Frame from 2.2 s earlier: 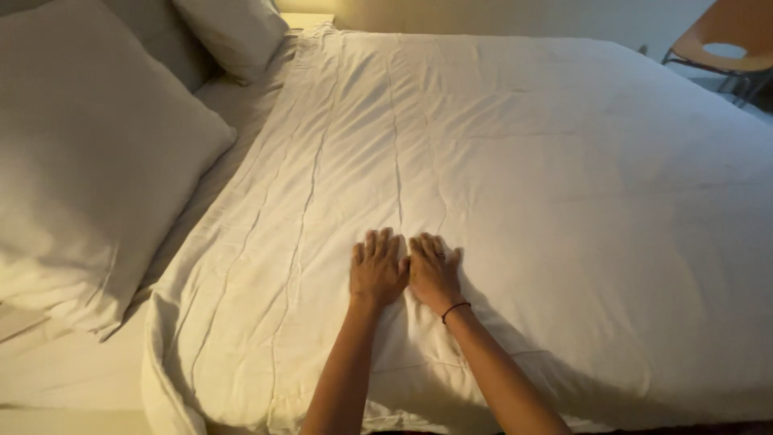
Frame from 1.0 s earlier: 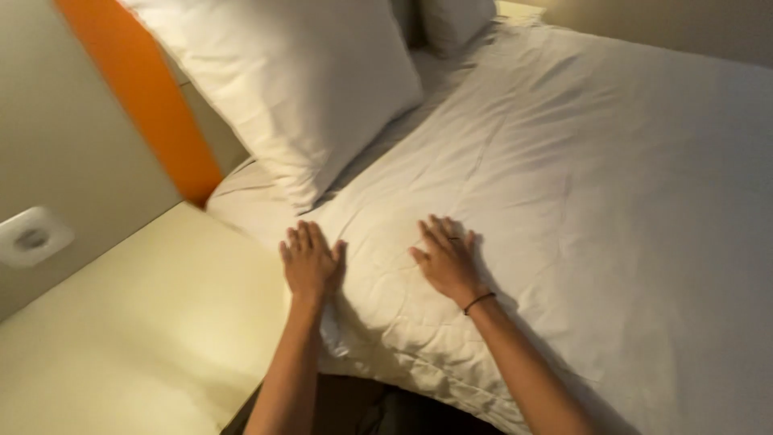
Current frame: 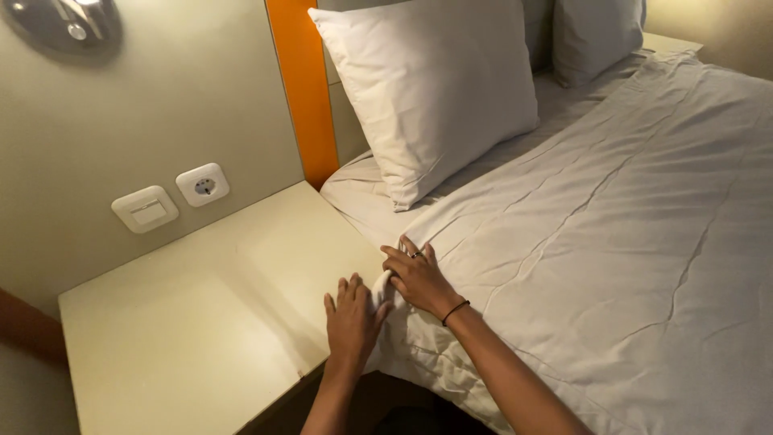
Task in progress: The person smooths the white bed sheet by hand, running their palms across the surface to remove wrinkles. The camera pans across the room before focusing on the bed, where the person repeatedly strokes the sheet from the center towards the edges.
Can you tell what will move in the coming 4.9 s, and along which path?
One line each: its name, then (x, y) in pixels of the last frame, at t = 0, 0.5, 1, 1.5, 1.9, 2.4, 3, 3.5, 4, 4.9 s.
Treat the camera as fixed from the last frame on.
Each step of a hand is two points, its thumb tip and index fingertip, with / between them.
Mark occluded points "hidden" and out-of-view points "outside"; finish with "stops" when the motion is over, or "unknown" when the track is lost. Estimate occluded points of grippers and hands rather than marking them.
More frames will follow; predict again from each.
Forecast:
white bed sheet: (682, 254) (685, 263) (677, 262) (747, 275) outside outside outside outside outside outside
left hand: (389, 306)/(364, 289) (347, 262)/(331, 263) (332, 277)/(325, 268) (396, 250)/(388, 226) (605, 296)/(609, 268) (664, 333)/(670, 306) (662, 328)/(674, 302) (614, 290)/(612, 261) (499, 228)/(491, 208) (653, 329)/(652, 302)
right hand: (392, 283)/(387, 271) (377, 249)/(371, 241) (369, 262)/(365, 250) (426, 266)/(433, 236) (621, 310)/(635, 287) (671, 339)/(694, 326) (665, 333)/(689, 314) (699, 345)/(718, 329) outside (655, 336)/(670, 316)

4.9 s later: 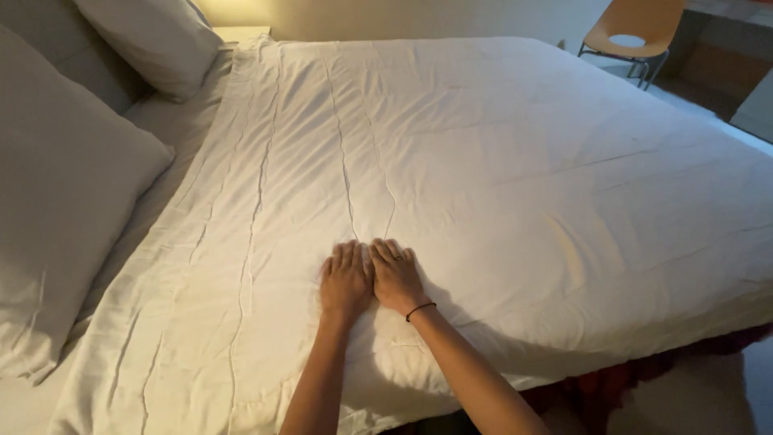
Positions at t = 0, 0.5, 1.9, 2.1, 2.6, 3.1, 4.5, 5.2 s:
white bed sheet: (437, 167) (435, 171) (429, 169) (422, 169) (423, 170) (422, 172) (417, 166) (406, 164)
left hand: (369, 266)/(357, 246) (268, 284)/(251, 262) (355, 303)/(336, 276) (312, 312)/(289, 284) (210, 335)/(191, 320) (204, 314)/(190, 285) (233, 273)/(218, 253) (392, 258)/(388, 232)
right hand: (373, 270)/(370, 249) (441, 255)/(445, 234) (395, 291)/(402, 265) (434, 282)/(441, 258) (523, 275)/(533, 252) (528, 263)/(541, 241) (546, 259)/(550, 243) (396, 252)/(395, 231)

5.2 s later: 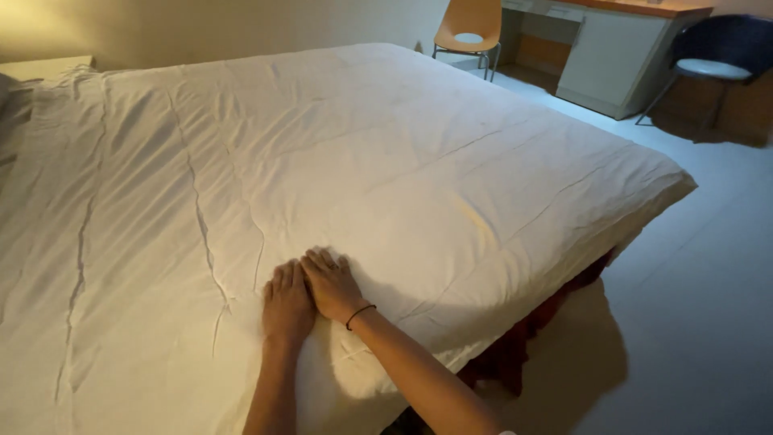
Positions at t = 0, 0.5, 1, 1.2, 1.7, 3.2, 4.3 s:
white bed sheet: (300, 185) (311, 187) (328, 191) (334, 197) (339, 203) (322, 193) (318, 190)
left hand: (308, 286)/(297, 260) (284, 287)/(266, 267) (159, 348)/(129, 333) (99, 393)/(64, 380) outside (281, 285)/(257, 264) (287, 285)/(265, 266)
right hand: (311, 279)/(306, 257) (345, 269)/(342, 252) (429, 246)/(426, 229) (459, 242)/(460, 226) (490, 234)/(497, 223) (318, 309)/(311, 287) (324, 301)/(317, 282)

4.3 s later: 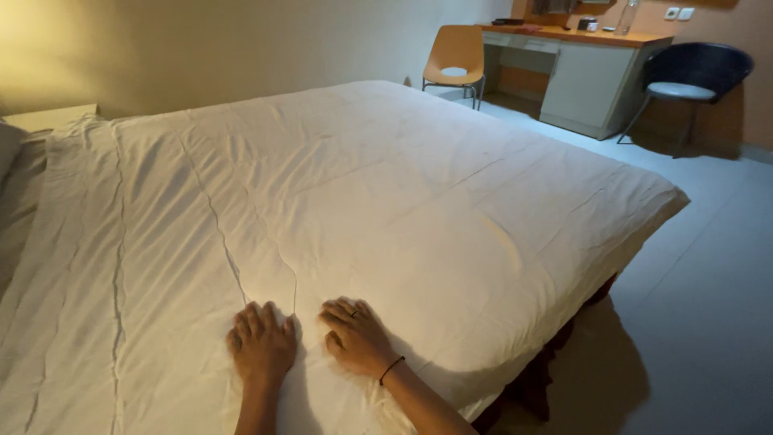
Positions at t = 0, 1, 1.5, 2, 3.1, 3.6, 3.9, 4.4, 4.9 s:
white bed sheet: (320, 221) (327, 218) (317, 222) (323, 220) (328, 234) (335, 227) (333, 223) stops
left hand: (289, 320)/(265, 301) (281, 320)/(257, 302) (272, 322)/(248, 304) (270, 316)/(256, 288) outside (258, 324)/(236, 300) (258, 321)/(242, 294) (209, 314)/(190, 299) (11, 425)/outside
right hand: (331, 336)/(323, 317) (321, 338)/(316, 319) (294, 310)/(293, 301) (270, 309)/(266, 294) (445, 253)/(453, 237) (275, 308)/(270, 279) (261, 315)/(247, 293) (268, 297)/(264, 281) (410, 244)/(410, 230)

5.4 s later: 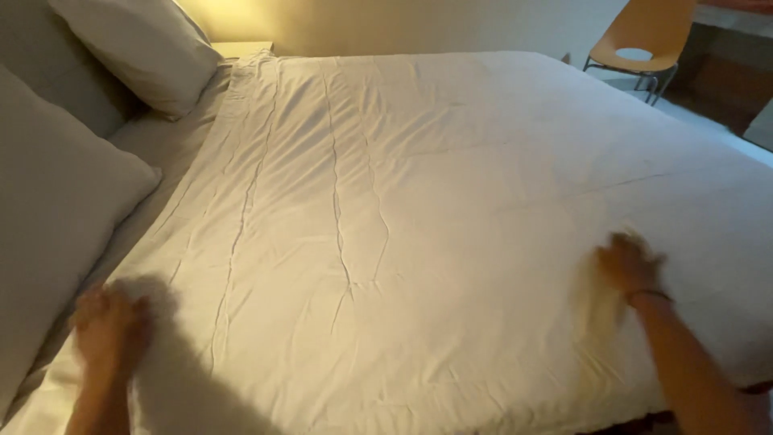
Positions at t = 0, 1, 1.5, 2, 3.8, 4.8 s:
white bed sheet: (444, 193) (422, 186) (423, 188) (426, 192) stops
left hand: (168, 283)/(152, 260) (292, 301)/(271, 282) unknown
right hand: (593, 247)/(607, 234) (431, 283)/(434, 263) (554, 286)/(559, 265) (470, 283)/(476, 255) (506, 285)/(512, 259) (469, 289)/(472, 268)

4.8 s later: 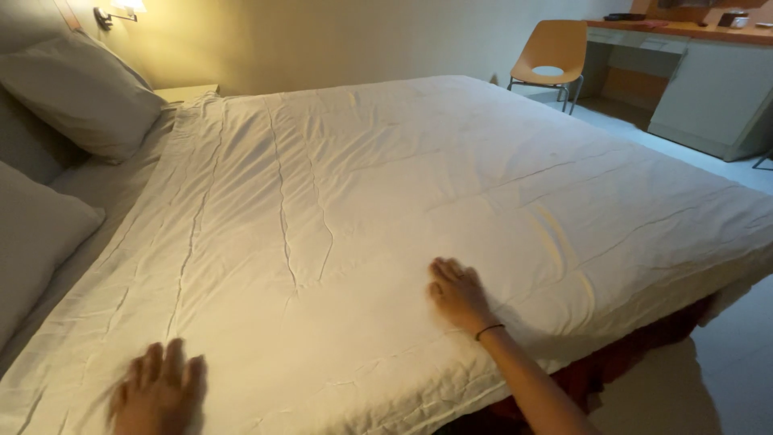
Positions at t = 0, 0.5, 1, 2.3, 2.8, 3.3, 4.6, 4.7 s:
left hand: (199, 362)/(174, 338) (138, 411)/(119, 384) (105, 415)/(84, 403) (221, 333)/(204, 313) (162, 354)/(143, 333) (114, 378)/(81, 365) (394, 287)/(380, 272) (395, 286)/(381, 273)
right hand: (431, 287)/(432, 268) (492, 279)/(492, 259) (522, 276)/(526, 257) (418, 275)/(417, 260) (477, 266)/(477, 248) (542, 267)/(548, 252) (396, 289)/(398, 270) (396, 289)/(398, 269)

